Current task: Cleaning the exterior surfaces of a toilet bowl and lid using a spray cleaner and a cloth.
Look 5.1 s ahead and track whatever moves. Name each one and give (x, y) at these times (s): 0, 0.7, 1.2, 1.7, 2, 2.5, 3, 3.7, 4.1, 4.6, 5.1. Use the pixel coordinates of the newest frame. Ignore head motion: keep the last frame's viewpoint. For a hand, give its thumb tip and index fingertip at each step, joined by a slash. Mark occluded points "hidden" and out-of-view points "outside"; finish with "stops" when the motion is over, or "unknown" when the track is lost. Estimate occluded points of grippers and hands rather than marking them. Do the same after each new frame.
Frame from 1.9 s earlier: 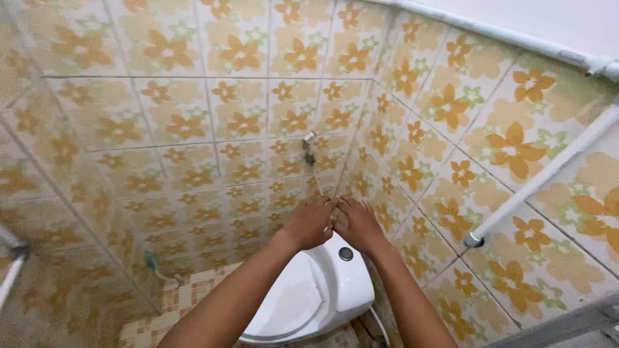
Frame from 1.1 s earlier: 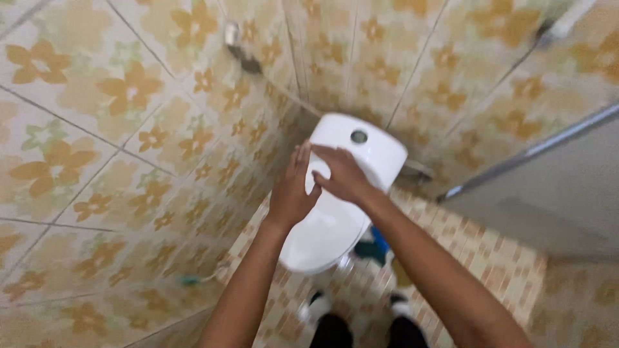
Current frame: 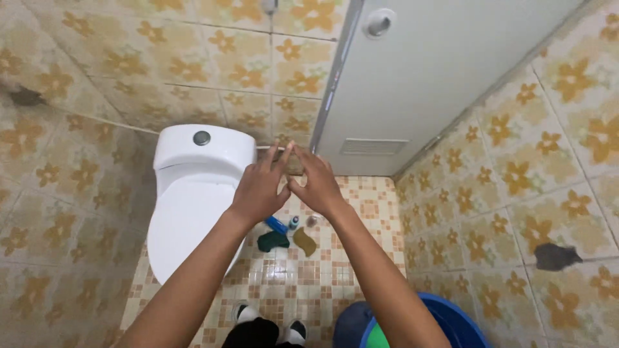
clear spray bottle with white trigger: (311, 222) (311, 222) (311, 222) (311, 222) (311, 222) (311, 222) (331, 255) (317, 255) (314, 251) (306, 258) (241, 268)
left hand: (289, 189)/(290, 142) (309, 218)/(308, 183) (295, 234)/(298, 204) (313, 246)/(318, 225) (313, 249)/(318, 231) (317, 245)/(321, 235) (316, 242)/(321, 234) (313, 235)/(312, 230) (316, 235)/(316, 230) (316, 245)/(313, 242) (231, 254)/(227, 250)
right hand: (289, 180)/(294, 144) (318, 211)/(325, 180) (314, 229)/(328, 207) (320, 238)/(332, 226) (323, 243)/(334, 233) (322, 244)/(329, 237) (321, 243)/(323, 238) (316, 235)/(321, 225) (312, 232)/(328, 223) (314, 240)/(321, 228) (245, 250)/(239, 233)

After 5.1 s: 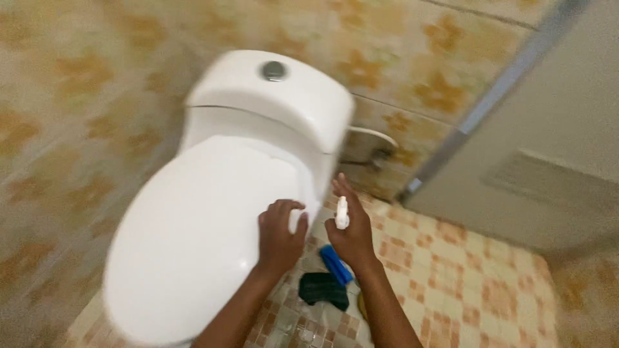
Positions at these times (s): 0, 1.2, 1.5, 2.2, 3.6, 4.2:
clear spray bottle with white trigger: (342, 220) (239, 266) (242, 269) (239, 270) (302, 283) (309, 304)
left hand: (305, 216)/(301, 207) (224, 253)/(213, 234) (225, 250)/(215, 232) (226, 252)/(215, 235) (234, 254)/(226, 236) (232, 257)/(225, 239)
right hand: (331, 221)/(336, 181) (253, 242)/(240, 214) (253, 243)/(239, 217) (256, 245)/(240, 219) (294, 236)/(297, 220) (302, 245)/(311, 237)

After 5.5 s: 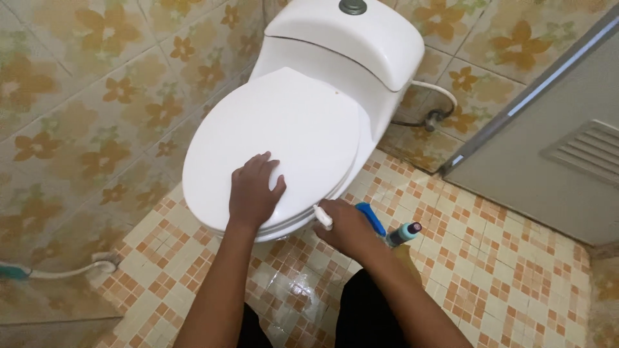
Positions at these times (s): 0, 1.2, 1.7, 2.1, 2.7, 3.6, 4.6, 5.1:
clear spray bottle with white trigger: (348, 242) (377, 208) (372, 219) (367, 224) (351, 238) (366, 216) (367, 206) (367, 201)
right hand: (315, 230)/(317, 215) (350, 185)/(365, 180) (346, 196)/(358, 186) (343, 200)/(353, 185) (319, 216)/(326, 205) (334, 186)/(347, 172) (340, 185)/(354, 170) (337, 180)/(352, 168)

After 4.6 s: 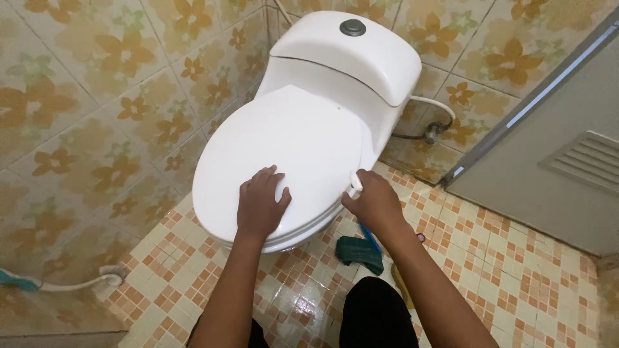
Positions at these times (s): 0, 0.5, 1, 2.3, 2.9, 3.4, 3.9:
clear spray bottle with white trigger: (370, 217) (370, 212) (366, 208) (353, 208) (369, 202) (375, 206) (391, 218)
right hand: (344, 196)/(357, 182) (341, 192)/(354, 180) (332, 186)/(347, 173) (326, 193)/(318, 176) (340, 185)/(334, 178) (345, 189)/(333, 171) (359, 199)/(354, 188)

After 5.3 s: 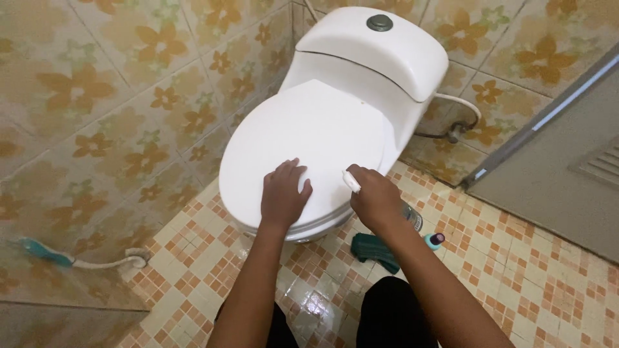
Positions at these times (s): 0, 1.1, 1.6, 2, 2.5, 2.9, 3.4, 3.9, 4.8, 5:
clear spray bottle with white trigger: (389, 206) (385, 183) (386, 184) (381, 186) (365, 191) (364, 189) (362, 182) (359, 185) (344, 183) (345, 188)
left hand: (308, 182)/(303, 169) (309, 181)/(304, 169) (309, 182)/(304, 169) (309, 182)/(303, 170) (309, 180)/(304, 168) (308, 183)/(303, 165) (282, 178)/(273, 157) (277, 177)/(263, 156) (278, 176)/(265, 161) (279, 177)/(265, 163)
right hand: (356, 192)/(350, 180) (355, 167)/(345, 153) (354, 170)/(346, 159) (348, 174)/(339, 164) (331, 176)/(323, 164) (322, 177)/(319, 170) (318, 170)/(317, 164) (326, 172)/(314, 160) (316, 169)/(307, 161) (314, 175)/(309, 172)

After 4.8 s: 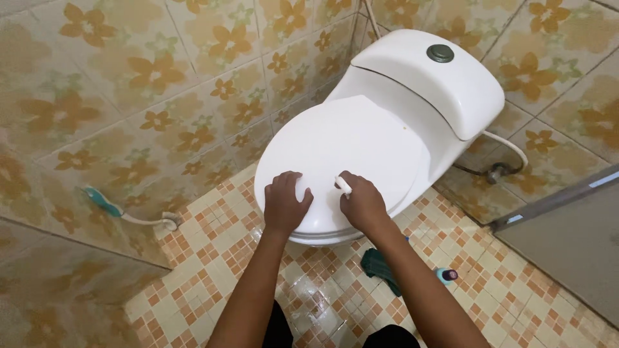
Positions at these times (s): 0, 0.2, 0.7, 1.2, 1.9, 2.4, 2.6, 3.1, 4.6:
clear spray bottle with white trigger: (369, 215) (369, 218) (367, 216) (372, 216) (368, 222) (350, 239) (355, 239) (379, 232) (392, 265)
left hand: (309, 191)/(300, 175) (309, 192)/(299, 176) (308, 190)/(299, 174) (307, 193)/(297, 177) (304, 195)/(296, 178) (302, 196)/(293, 179) (307, 199)/(297, 181) (315, 199)/(306, 180) (394, 238)/(397, 219)
right hand: (345, 194)/(339, 185) (343, 199)/(339, 195) (342, 197)/(337, 192) (344, 199)/(338, 190) (352, 196)/(345, 186) (341, 208)/(340, 202) (343, 203)/(346, 201) (360, 184)/(363, 186) (377, 227)/(382, 207)

